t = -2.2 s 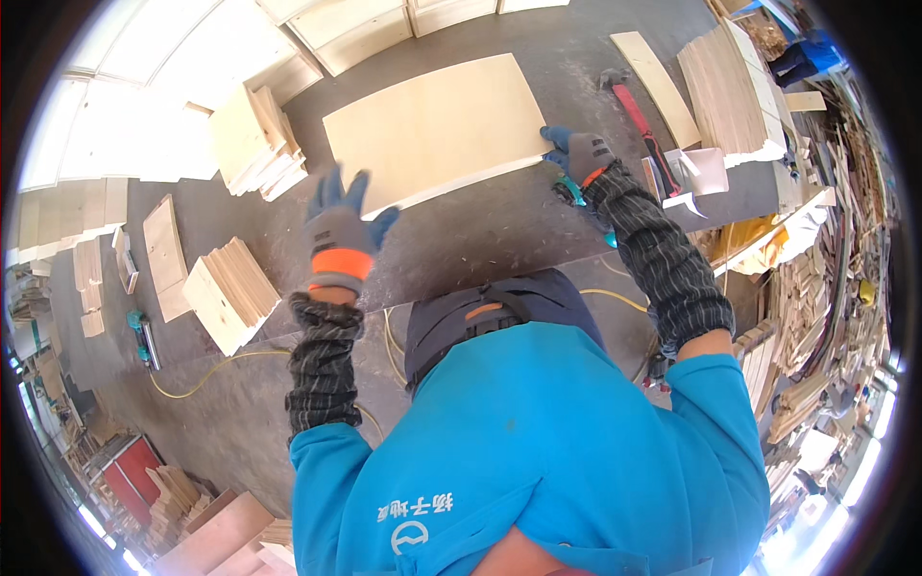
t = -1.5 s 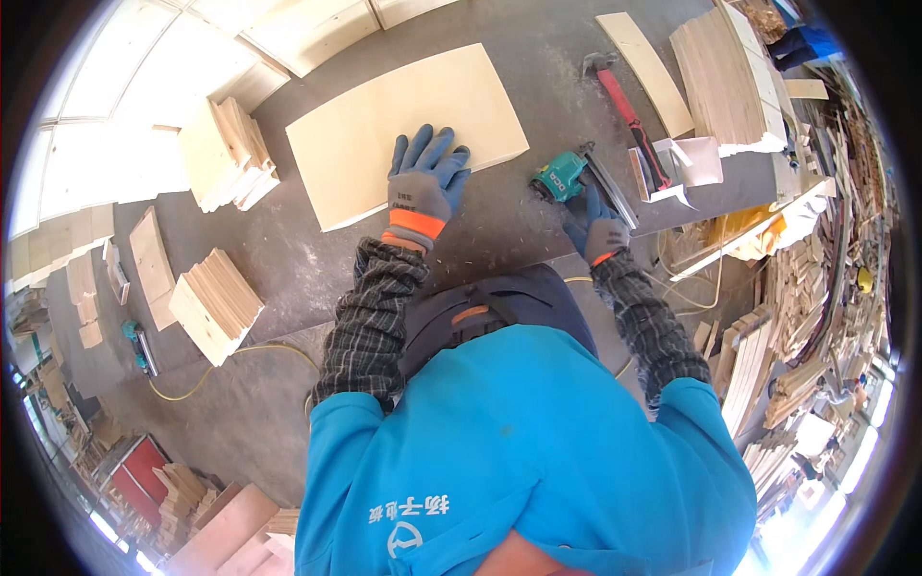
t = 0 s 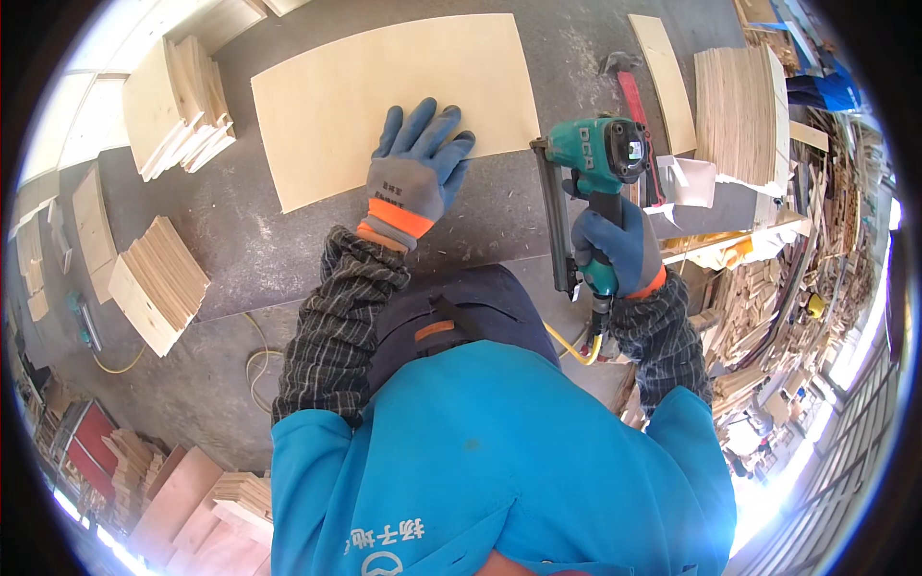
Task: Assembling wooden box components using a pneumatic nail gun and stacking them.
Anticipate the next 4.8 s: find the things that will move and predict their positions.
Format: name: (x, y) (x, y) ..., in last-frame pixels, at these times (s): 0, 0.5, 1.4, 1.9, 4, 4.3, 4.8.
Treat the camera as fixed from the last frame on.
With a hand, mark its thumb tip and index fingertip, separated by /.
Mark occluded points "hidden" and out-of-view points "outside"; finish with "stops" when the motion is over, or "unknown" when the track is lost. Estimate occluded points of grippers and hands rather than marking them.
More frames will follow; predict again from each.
plywood box with flat panel top: (395, 101) (389, 103) (371, 104) (352, 112) (359, 114) (358, 115) (367, 111)
teal DCA pneumatic nail gun: (595, 181) (629, 200) (409, 242) (332, 224) (383, 218) (406, 216) (434, 212)
left hand: (463, 158)/(469, 141) (459, 160)/(465, 141) (310, 202)/(303, 181) stops
right hand: (592, 218)/(572, 204) (625, 232)/(603, 205) (423, 282)/(418, 261) (332, 266)/(343, 235) (371, 253)/(380, 230) (390, 250)/(399, 226) (417, 242)/(422, 226)

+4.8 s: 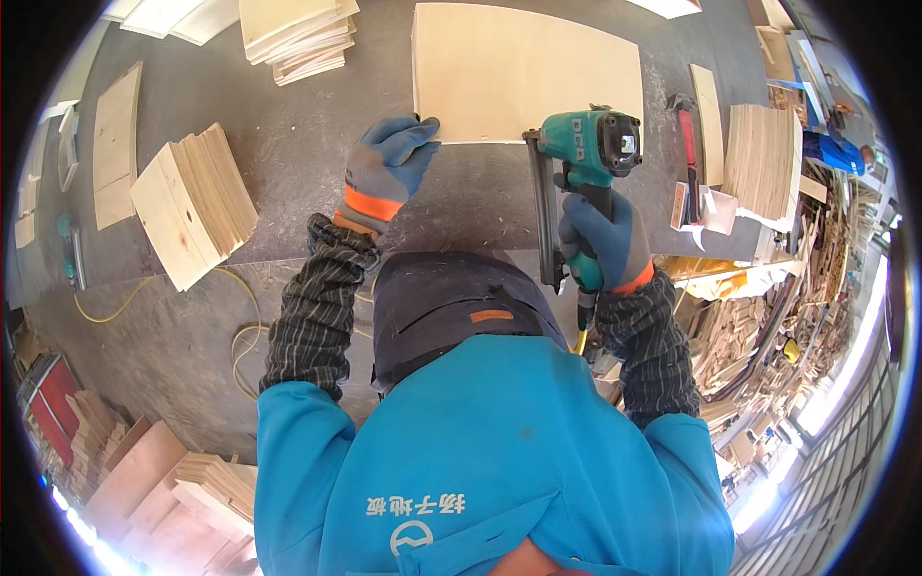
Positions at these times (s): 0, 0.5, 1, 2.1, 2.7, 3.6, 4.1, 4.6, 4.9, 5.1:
plywood box with flat panel top: (526, 78) (530, 78) (532, 79) (533, 81) (530, 79) (540, 76) (611, 102) (597, 75) (590, 86) (588, 92)
teal DCA pneumatic nail gun: (586, 179) (614, 184) (626, 185) (675, 194) (701, 204) (659, 199) (659, 199) (637, 187) (653, 192) (692, 223)
left hand: (435, 145)/(437, 126) (436, 146)/(437, 124) (433, 144)/(433, 126) (426, 145)/(425, 126) (419, 145)/(420, 124) (417, 48)/(398, 30) (612, 122)/(632, 74) (562, 163)/(585, 137) (589, 161)/(603, 139) (595, 161)/(607, 141)
right hand: (576, 199)/(563, 190) (605, 204)/(589, 195) (617, 202)/(601, 192) (671, 205)/(653, 192) (691, 217)/(678, 204) (592, 185)/(605, 164) (559, 234)/(569, 199) (618, 206)/(648, 192) (647, 209)/(655, 198) (684, 238)/(674, 232)

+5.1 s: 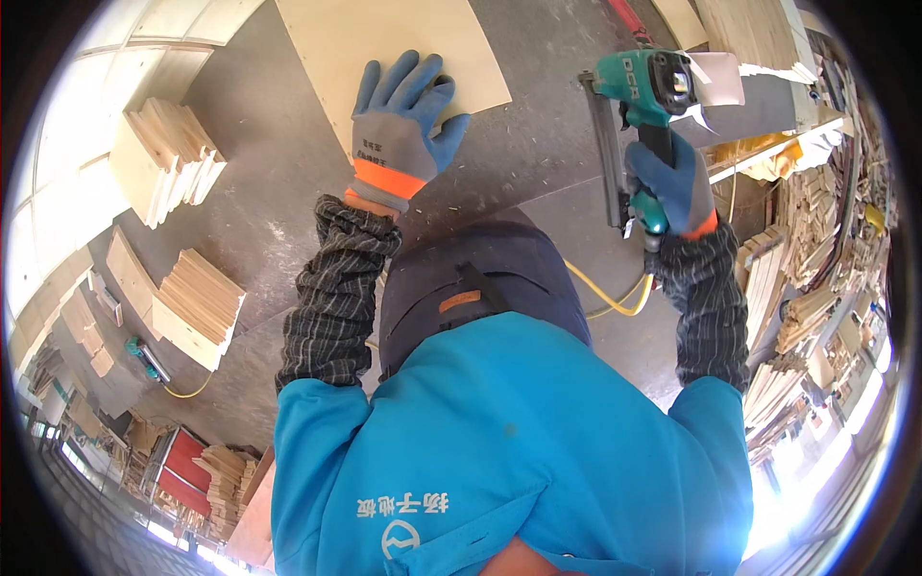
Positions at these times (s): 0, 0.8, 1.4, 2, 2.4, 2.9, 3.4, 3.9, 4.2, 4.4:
teal DCA pneumatic nail gun: (644, 121) (566, 69) (566, 69) (567, 72) (604, 80) (582, 127) (571, 129) (574, 134) (609, 156) (594, 163)
left hand: (461, 114)/(454, 86) (460, 112)/(454, 82) (459, 113)/(449, 86) (459, 114)/(450, 87) (462, 114)/(452, 88) (464, 112)/(455, 88) (468, 113)/(456, 87) (468, 110)/(459, 86) (464, 116)/(453, 84) (426, 141)/(408, 87)
right hand: (635, 148)/(628, 141) (498, 106)/(502, 82) (502, 108)/(507, 96) (556, 100)/(589, 64) (590, 107)/(594, 101) (572, 177)/(563, 157) (559, 173)/(554, 154) (561, 177)/(552, 149) (593, 200)/(585, 198) (576, 209)/(570, 194)

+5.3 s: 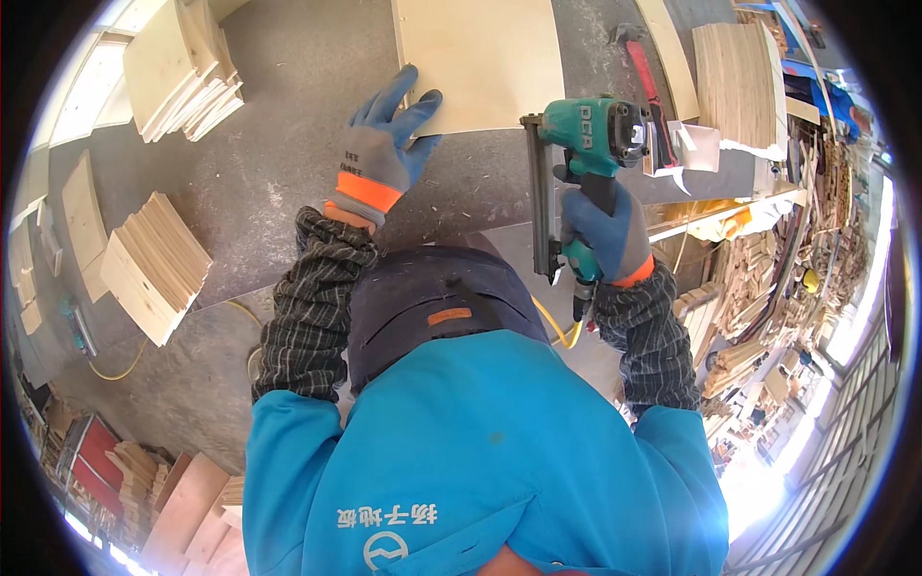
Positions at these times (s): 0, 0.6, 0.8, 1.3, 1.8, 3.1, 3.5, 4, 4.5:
plywood box with flat panel top: (478, 60) (479, 59) (478, 59) (477, 55) (476, 52) (477, 52) (466, 85) (491, 75) (462, 43)
teal DCA pneumatic nail gun: (589, 164) (560, 162) (559, 162) (580, 176) (524, 162) (639, 153) (615, 170) (625, 176) (635, 186)
left hand: (435, 134)/(442, 98) (440, 133)/(446, 98) (439, 133)/(444, 98) (440, 132)/(446, 97) (443, 132)/(449, 97) (434, 133)/(442, 97) (305, 74)/(295, 37) (516, 138)/(531, 109) (466, 113)/(486, 66)
right hand: (572, 193)/(564, 190) (546, 199)/(536, 176) (544, 199)/(536, 176) (558, 210)/(549, 191) (510, 202)/(505, 178) (614, 173)/(613, 169) (609, 192)/(622, 176) (613, 197)/(623, 184) (622, 211)/(628, 194)

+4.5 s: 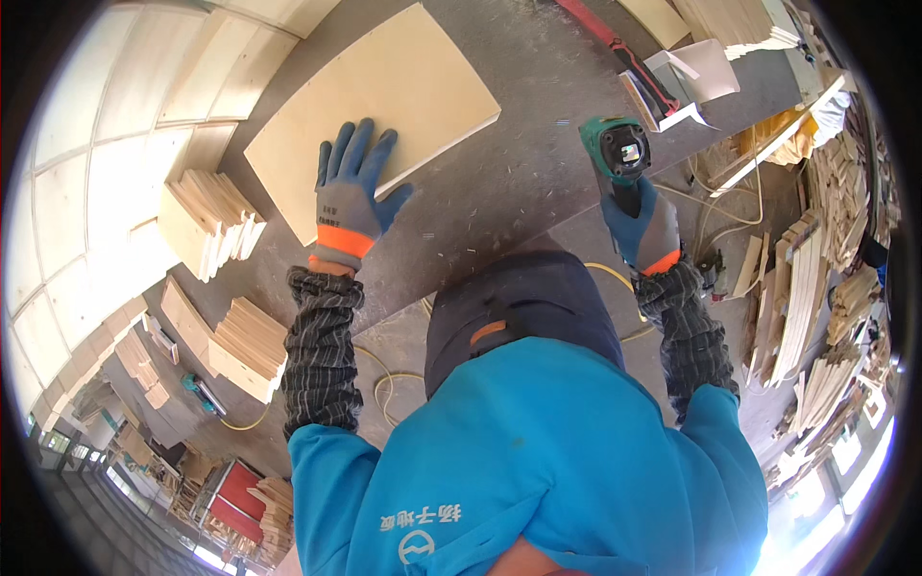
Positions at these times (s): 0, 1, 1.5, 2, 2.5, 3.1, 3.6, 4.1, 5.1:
plywood box with flat panel top: (372, 121) (363, 131) (360, 136) stops
teal DCA pneumatic nail gun: (618, 164) (555, 122) (552, 119) (601, 141) (576, 176) (449, 183) (430, 186) (428, 189) (433, 183)
left hand: (407, 179)/(395, 133) (471, 126)/(463, 105) (472, 126)/(463, 106) (439, 160)/(425, 119) (382, 183)/(358, 147) stops
right hand: (611, 200)/(619, 175) (550, 161)/(557, 160) (548, 156)/(558, 157) (589, 179)/(599, 183) (566, 214)/(569, 195) (449, 226)/(458, 212) (426, 226)/(446, 218) (424, 227)/(445, 220) (431, 222)/(447, 206)

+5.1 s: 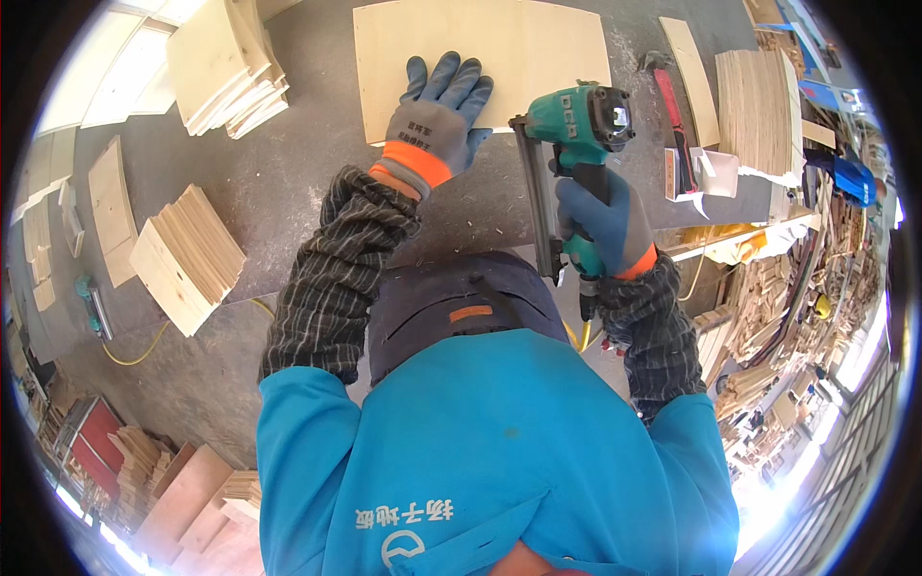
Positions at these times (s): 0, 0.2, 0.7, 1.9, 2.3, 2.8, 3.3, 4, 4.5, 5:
teal DCA pneumatic nail gun: (576, 153) (573, 153) (571, 154) (606, 164) (625, 168) (610, 163) (636, 169) (640, 166) (638, 167) (670, 174)
right hand: (570, 182)/(561, 177) (563, 184)/(558, 187) (561, 184)/(556, 177) (593, 187)/(590, 191) (617, 188)/(604, 179) (599, 187)/(591, 184) (628, 189)/(615, 187) (634, 187)/(624, 187) (631, 186)/(615, 177) (660, 190)/(643, 178)

